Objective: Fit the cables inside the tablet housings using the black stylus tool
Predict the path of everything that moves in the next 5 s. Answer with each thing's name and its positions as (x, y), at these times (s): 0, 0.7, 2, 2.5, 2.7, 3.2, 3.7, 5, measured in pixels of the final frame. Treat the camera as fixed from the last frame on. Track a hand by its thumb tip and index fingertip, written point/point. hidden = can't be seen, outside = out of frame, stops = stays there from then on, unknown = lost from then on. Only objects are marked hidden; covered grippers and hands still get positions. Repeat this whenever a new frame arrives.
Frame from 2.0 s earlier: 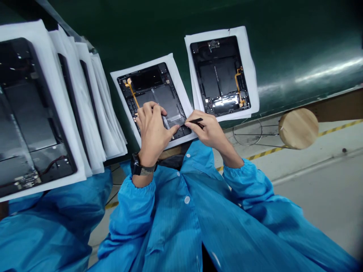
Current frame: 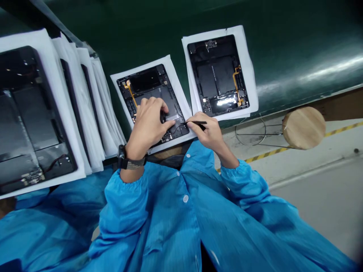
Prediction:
black stylus tool: (194, 122) (193, 124) (192, 126) (185, 126) (181, 127) (182, 127) (182, 127) (185, 130)
left hand: (171, 120)/(166, 115) (172, 137)/(177, 129) (158, 153)/(163, 145) (151, 159)/(152, 159) (153, 155)/(157, 156) (147, 155)/(152, 159) (148, 153)/(153, 153) (144, 147)/(144, 148)
right hand: (189, 123)/(186, 126) (187, 125)/(185, 129) (188, 126)/(186, 130) (179, 127)/(179, 133) (176, 129)/(176, 134) (177, 128)/(176, 133) (177, 128)/(176, 133) (178, 133)/(177, 135)

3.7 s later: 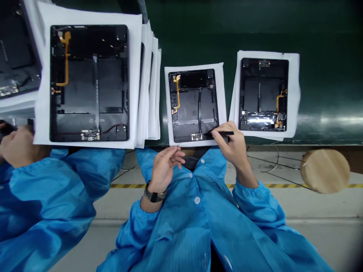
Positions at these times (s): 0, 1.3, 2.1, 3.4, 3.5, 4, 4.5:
left hand: (179, 147)/(180, 149) (175, 141)/(174, 142) (178, 139)/(174, 141) stops
right hand: (214, 133)/(212, 136) (217, 137)/(216, 138) (189, 141)/(188, 142) (188, 139)/(182, 140) stops

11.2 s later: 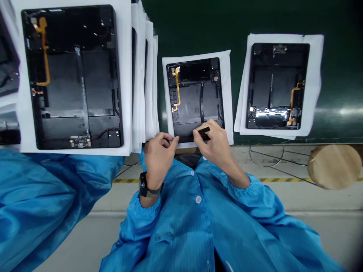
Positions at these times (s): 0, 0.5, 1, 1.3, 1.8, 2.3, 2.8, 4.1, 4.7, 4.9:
black stylus tool: (201, 131) (205, 132) (205, 132) (206, 132) (207, 132) (209, 133) (206, 132) (207, 131) (201, 133) (203, 132)
left hand: (178, 137)/(173, 143) (177, 142)/(174, 141) (186, 148)/(191, 138) (186, 148)/(192, 138) (184, 149)/(191, 139) (182, 149)/(193, 139) (181, 150)/(192, 139) stops

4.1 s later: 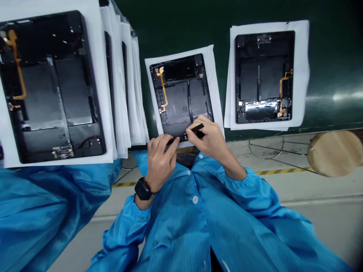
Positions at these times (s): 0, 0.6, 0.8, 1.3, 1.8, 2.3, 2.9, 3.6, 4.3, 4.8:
black stylus tool: (195, 129) (189, 131) (191, 131) (193, 130) (194, 131) (202, 129) (222, 127) (227, 145) (190, 139) (178, 135)
left hand: (171, 149)/(181, 139) (170, 150)/(180, 139) (170, 150)/(179, 139) (173, 148)/(181, 138) (173, 146)/(183, 138) (171, 147)/(182, 136) (180, 149)/(185, 137) (169, 140)/(176, 150) (169, 145)/(176, 151) (168, 145)/(177, 151)
right hand: (187, 130)/(189, 138) (182, 131)/(185, 139) (185, 130)/(188, 139) (188, 130)/(192, 139) (188, 131)/(191, 139) (192, 129)/(193, 136) (211, 124)/(209, 132) (216, 145)/(212, 145) (181, 141)/(179, 143) (170, 139)/(171, 142)

